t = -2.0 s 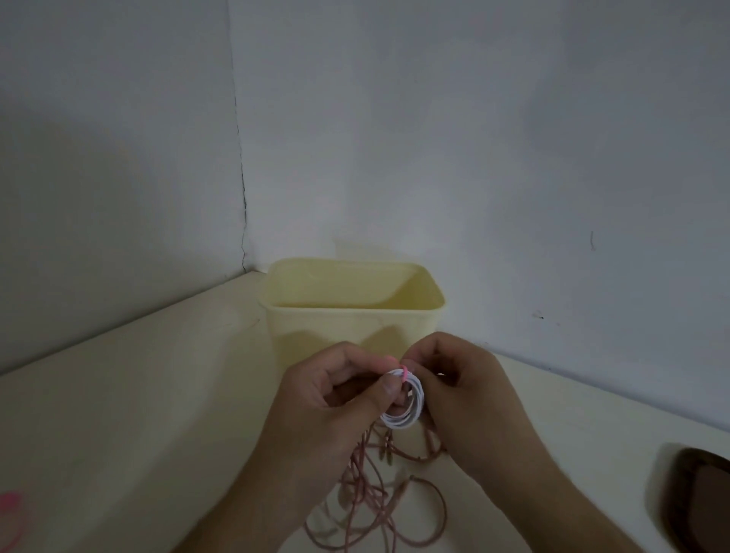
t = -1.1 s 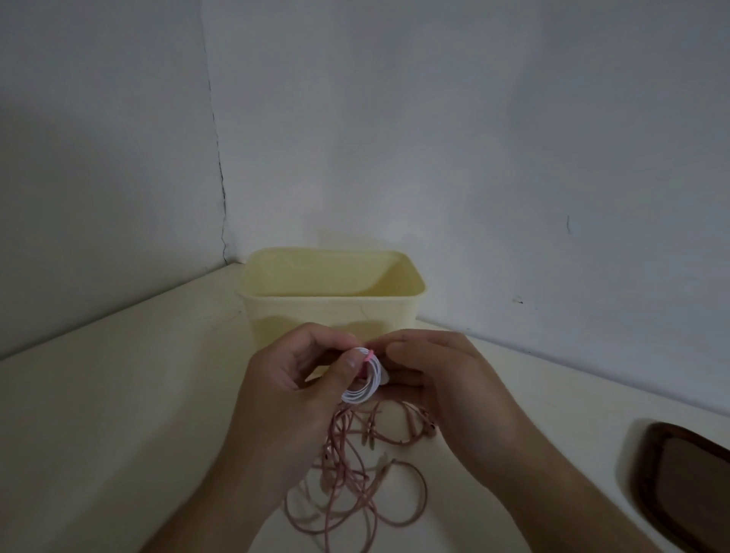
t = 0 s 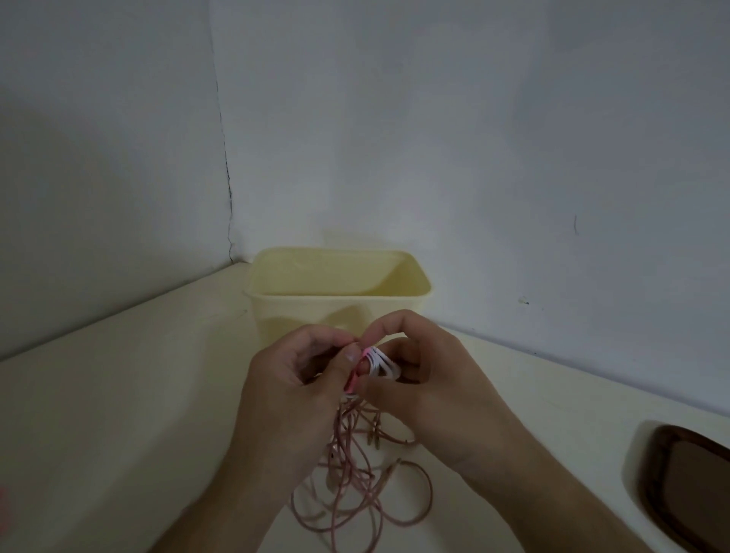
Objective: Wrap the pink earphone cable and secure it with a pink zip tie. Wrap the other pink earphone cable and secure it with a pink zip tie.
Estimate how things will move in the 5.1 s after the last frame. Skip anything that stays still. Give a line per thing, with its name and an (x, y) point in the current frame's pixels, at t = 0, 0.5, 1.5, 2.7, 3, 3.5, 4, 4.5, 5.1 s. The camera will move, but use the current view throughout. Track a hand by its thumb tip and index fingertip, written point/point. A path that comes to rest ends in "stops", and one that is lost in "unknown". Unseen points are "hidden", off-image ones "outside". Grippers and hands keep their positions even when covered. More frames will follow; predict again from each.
coiled white cable with pink tie: (370, 368) (359, 373) (368, 376) (375, 382) (382, 373) (381, 368) (422, 325) (395, 289) hidden
left hand: (355, 352)/(359, 346) (358, 356)/(360, 347) (366, 366)/(376, 355) (371, 363)/(378, 346) (381, 367)/(387, 346) (372, 359)/(374, 345) (310, 313)/(311, 330) (322, 340)/(324, 350) (335, 337)/(324, 287)
right hand: (357, 382)/(364, 353) (356, 391)/(353, 374) (380, 348)/(386, 361) (379, 345)/(383, 354) (385, 342)/(395, 349) (383, 351)/(384, 346) (434, 314)/(437, 316) (407, 277)/(411, 290) (447, 340)/(421, 329)

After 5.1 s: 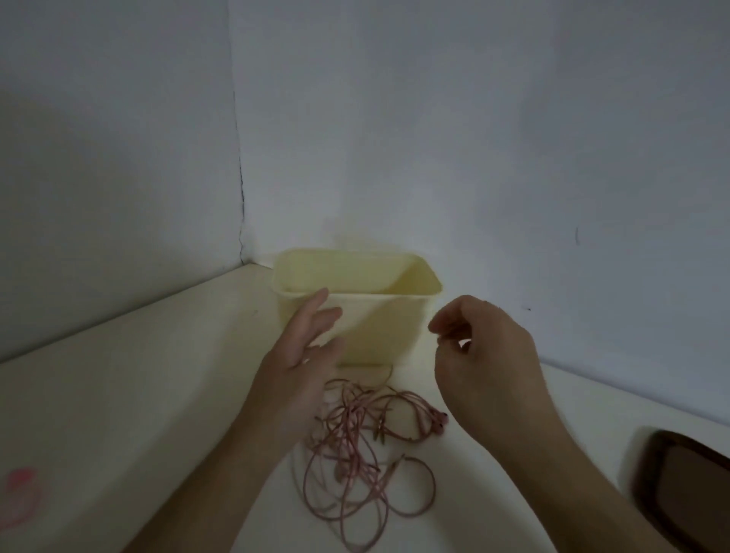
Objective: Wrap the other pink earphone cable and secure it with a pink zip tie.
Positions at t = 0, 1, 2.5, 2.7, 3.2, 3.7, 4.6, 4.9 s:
dark pink earphones: (366, 450) (449, 294) (413, 366) (422, 417) (448, 384) (396, 456) (464, 389) (427, 432)
left hand: (346, 338)/(336, 291) (370, 364)/(382, 347) (287, 349)/(308, 346) (330, 372)/(345, 344) (365, 370)/(373, 377) (396, 380)/(389, 353) (352, 357)/(371, 324) (371, 373)/(391, 331)
right hand: (452, 343)/(427, 332) (463, 295)/(457, 231) (565, 281)/(546, 306) (503, 310)/(498, 319) (556, 299)/(542, 312) (374, 404)/(368, 345) (520, 325)/(505, 329) (475, 340)/(466, 298)

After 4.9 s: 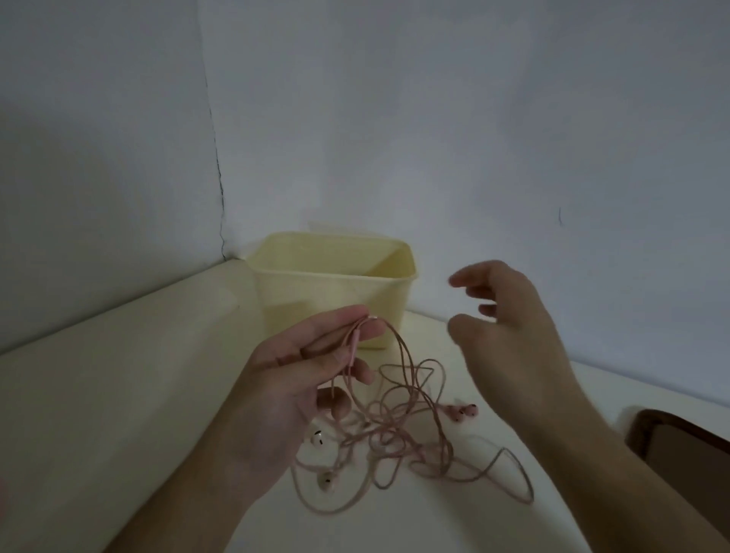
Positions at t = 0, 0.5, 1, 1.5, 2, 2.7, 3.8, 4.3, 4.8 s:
dark pink earphones: (408, 420) (420, 441) (429, 435) (438, 438) (425, 439) (417, 423) (542, 397) (505, 389) (463, 434)
left hand: (348, 361)/(368, 317) (358, 365)/(369, 347) (356, 356)/(369, 356) (384, 360)/(379, 357) (342, 341)/(330, 364) (271, 307)/(259, 336) (224, 295)/(230, 336) (284, 348)/(267, 318) (389, 337)/(376, 368)
right hand: (455, 323)/(446, 281) (414, 328)/(407, 338) (424, 318)/(422, 335) (415, 320)/(416, 337) (423, 318)/(422, 329) (566, 221)/(562, 273) (515, 240)/(509, 286) (496, 281)/(500, 304) (392, 352)/(399, 367)

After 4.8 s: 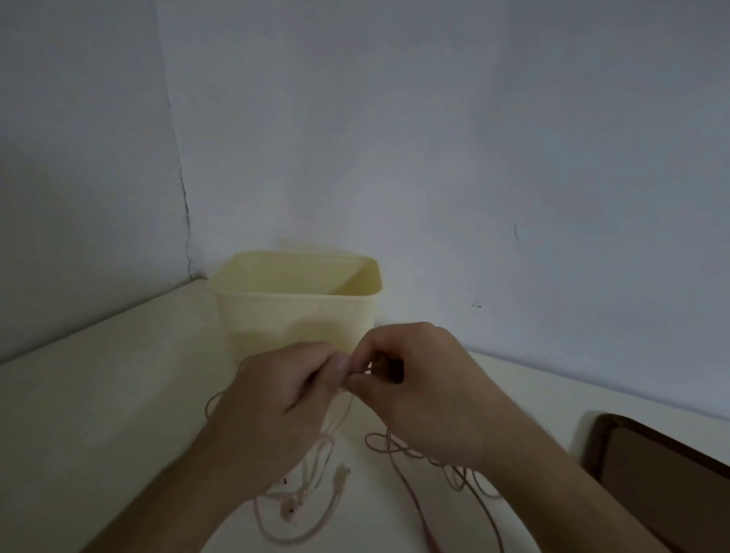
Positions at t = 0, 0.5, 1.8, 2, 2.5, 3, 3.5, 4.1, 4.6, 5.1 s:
dark pink earphones: (422, 454) (458, 399) (407, 401) (405, 394) (361, 416) (365, 375) (371, 349) (367, 380) (348, 429) (350, 428)
left hand: (346, 360)/(336, 391) (173, 302)/(202, 332) (237, 318)/(250, 349) (255, 332)/(265, 356) (340, 382)/(354, 385) (317, 354)/(327, 370) (309, 353)/(309, 370) (285, 350)/(293, 369) (300, 350)/(309, 376) (281, 336)/(296, 357)
right hand: (352, 374)/(359, 388) (428, 327)/(429, 343) (389, 353)/(373, 353) (401, 337)/(381, 340) (351, 365)/(355, 371) (440, 294)/(427, 316) (529, 257)/(518, 264) (483, 317)/(492, 316) (359, 387)/(356, 396) (361, 395)/(357, 411)

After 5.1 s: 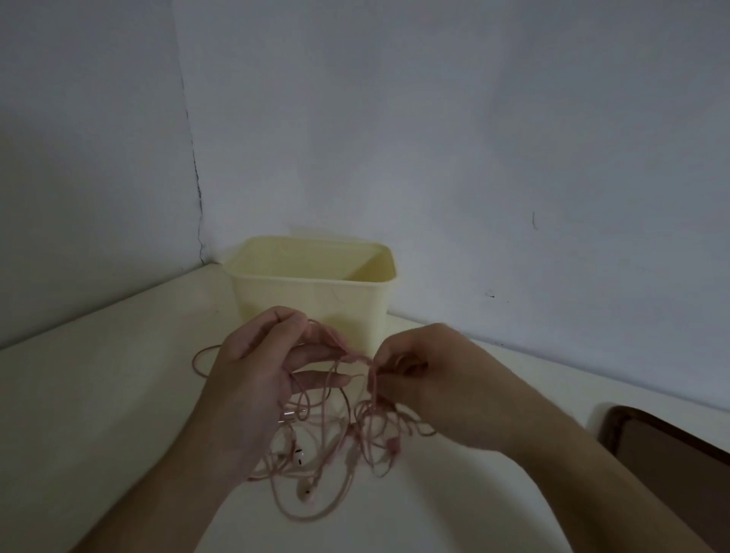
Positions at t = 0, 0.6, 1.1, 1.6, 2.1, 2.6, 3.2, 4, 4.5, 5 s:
dark pink earphones: (367, 410) (366, 331) (379, 365) (389, 418) (403, 424) (454, 398) (427, 412) (419, 433) (422, 437) (399, 394)
left hand: (300, 319)/(314, 339) (268, 322)/(275, 336) (277, 314)/(283, 337) (314, 322)/(338, 352) (315, 338)/(322, 367) (339, 364)/(324, 389) (381, 390)/(372, 413) (423, 447)/(394, 433) (415, 417)/(400, 426) (309, 329)/(312, 342)
right hand: (378, 378)/(374, 394) (503, 276)/(509, 285) (516, 303)/(522, 317) (378, 338)/(397, 356) (436, 292)/(405, 289) (513, 261)/(492, 212) (441, 304)/(448, 222) (407, 337)/(425, 287) (438, 316)/(460, 267) (532, 300)/(532, 340)

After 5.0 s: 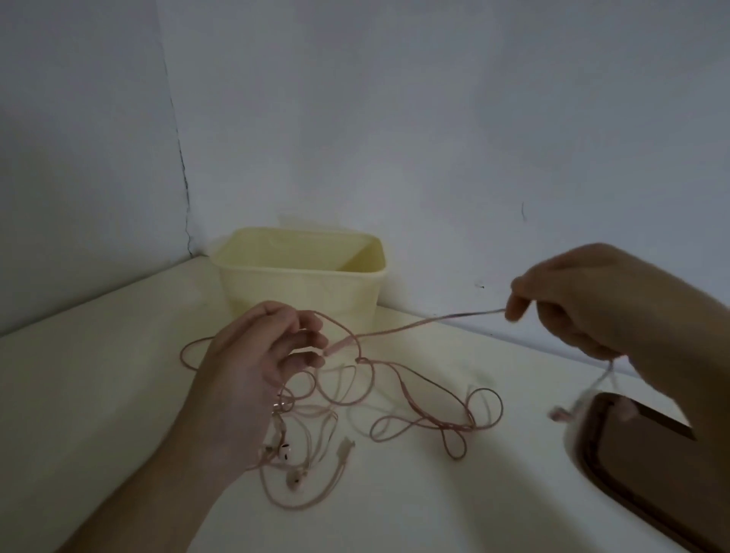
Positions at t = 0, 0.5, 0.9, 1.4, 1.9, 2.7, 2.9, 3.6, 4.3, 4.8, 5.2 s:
dark pink earphones: (388, 382) (392, 418) (394, 430) (423, 373) (435, 330) (417, 403) (413, 406) (377, 379) (367, 323) (380, 306) (370, 292)
left hand: (297, 319)/(300, 332) (320, 329)/(335, 346) (281, 305)/(295, 316) (254, 313)/(262, 321) (236, 327)/(247, 335) (289, 356)/(295, 346) (320, 352)/(358, 343) (371, 361)/(375, 378) (337, 354)/(333, 350) (345, 347)/(354, 358) (309, 379)/(331, 342)
right hand: (519, 288)/(519, 327) (426, 362)/(395, 352) (391, 373)/(355, 386) (416, 310)/(410, 317) (539, 226)/(534, 224) (433, 266)/(417, 279) (389, 287)/(375, 306) (432, 288)/(404, 288) (434, 286)/(428, 247) (457, 296)/(435, 200) (457, 292)/(424, 215)

